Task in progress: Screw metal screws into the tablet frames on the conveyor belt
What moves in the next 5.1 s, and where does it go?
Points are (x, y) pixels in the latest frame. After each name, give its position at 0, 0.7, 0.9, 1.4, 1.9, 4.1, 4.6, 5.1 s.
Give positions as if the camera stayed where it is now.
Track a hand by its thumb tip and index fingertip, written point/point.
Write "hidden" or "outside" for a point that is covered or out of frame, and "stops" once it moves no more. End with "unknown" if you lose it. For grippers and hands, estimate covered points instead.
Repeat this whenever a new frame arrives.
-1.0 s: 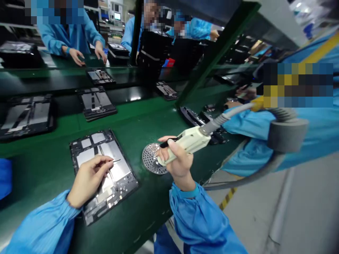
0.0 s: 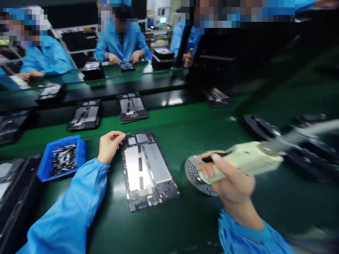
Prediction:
cream electric screwdriver: (245, 161) (142, 113) (120, 113) (118, 116) (156, 119) (246, 152) (240, 149) (287, 159)
left hand: (128, 136)/(124, 138) (124, 138)/(123, 140) (125, 138)/(124, 141) (123, 140)/(125, 141) (132, 155)/(129, 143) unknown
right hand: (212, 154)/(206, 156) (121, 114)/(126, 121) (104, 111)/(111, 118) (103, 116)/(111, 123) (121, 121)/(123, 125) (217, 143)/(215, 158) (212, 143)/(212, 156) (228, 148)/(216, 153)

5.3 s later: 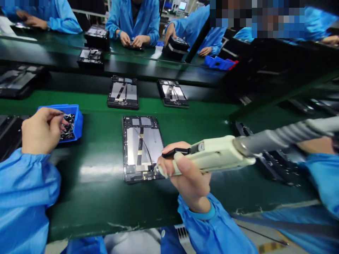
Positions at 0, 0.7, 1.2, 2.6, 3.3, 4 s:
cream electric screwdriver: (211, 155) (185, 159) (289, 153) (252, 145) (144, 84) (133, 89)
small thin metal bracket: (65, 120) (159, 146) (154, 148) (127, 116) stops
left hand: (61, 119)/(63, 114) (156, 146)/(157, 150) (157, 147)/(153, 150) (127, 115)/(125, 117) (126, 118)/(127, 121) (126, 119)/(127, 121)
right hand: (178, 155)/(167, 153) (156, 159)/(154, 162) (263, 139)/(234, 143) (239, 132)/(221, 136) (126, 81)/(129, 91) (117, 85)/(122, 96)

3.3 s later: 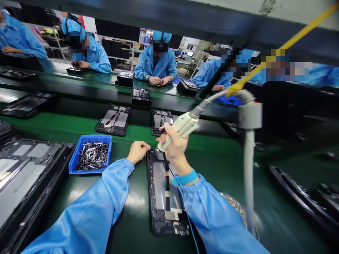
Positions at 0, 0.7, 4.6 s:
cream electric screwdriver: (181, 128) (166, 128) (268, 228)
left hand: (149, 147)/(150, 150) (149, 149)/(150, 151) (101, 156)/(100, 155)
right hand: (165, 124)/(164, 130) (152, 123)/(153, 131) (230, 220)/(210, 211)

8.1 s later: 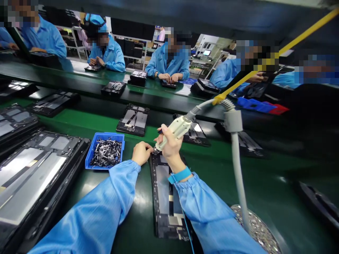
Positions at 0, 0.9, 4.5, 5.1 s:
cream electric screwdriver: (176, 131) (241, 138) outside outside
small thin metal bracket: hidden hidden (110, 139) (154, 163)
left hand: (151, 149)/(153, 151) (149, 150)/(150, 150) (108, 138)/(107, 136) (153, 168)/(150, 166)
right hand: (162, 125)/(160, 132) (214, 125)/(196, 130) outside/(309, 232) (258, 251)/(230, 234)

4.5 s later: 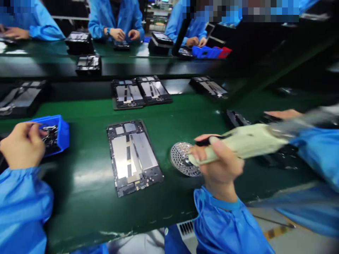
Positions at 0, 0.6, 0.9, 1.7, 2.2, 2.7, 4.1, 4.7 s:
cream electric screwdriver: (244, 143) (162, 168) (160, 174) (242, 146) (236, 144) (247, 146) (110, 100) (106, 104)
small thin metal bracket: (45, 130) (95, 137) (140, 149) (136, 148) (130, 143) (114, 123) (114, 129) (112, 129)
left hand: (36, 129)/(41, 128) (94, 142)/(93, 141) (136, 152)/(140, 155) (135, 147)/(133, 144) (129, 137)/(123, 143) (114, 125)/(108, 127) (111, 130)/(113, 131) (110, 130)/(113, 131)
right hand: (206, 136)/(197, 142) (141, 171)/(139, 168) (133, 175)/(135, 174) (214, 137)/(203, 142) (211, 136)/(204, 144) (216, 136)/(206, 140) (92, 100)/(97, 107) (89, 104)/(97, 113)

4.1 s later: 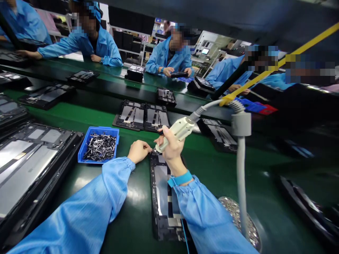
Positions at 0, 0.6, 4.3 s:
cream electric screwdriver: (178, 132) (171, 133) outside
left hand: (149, 150)/(151, 152) (149, 150)/(150, 152) (104, 139)/(101, 137)
right hand: (162, 127)/(160, 132) (156, 128)/(156, 136) outside/(301, 233)

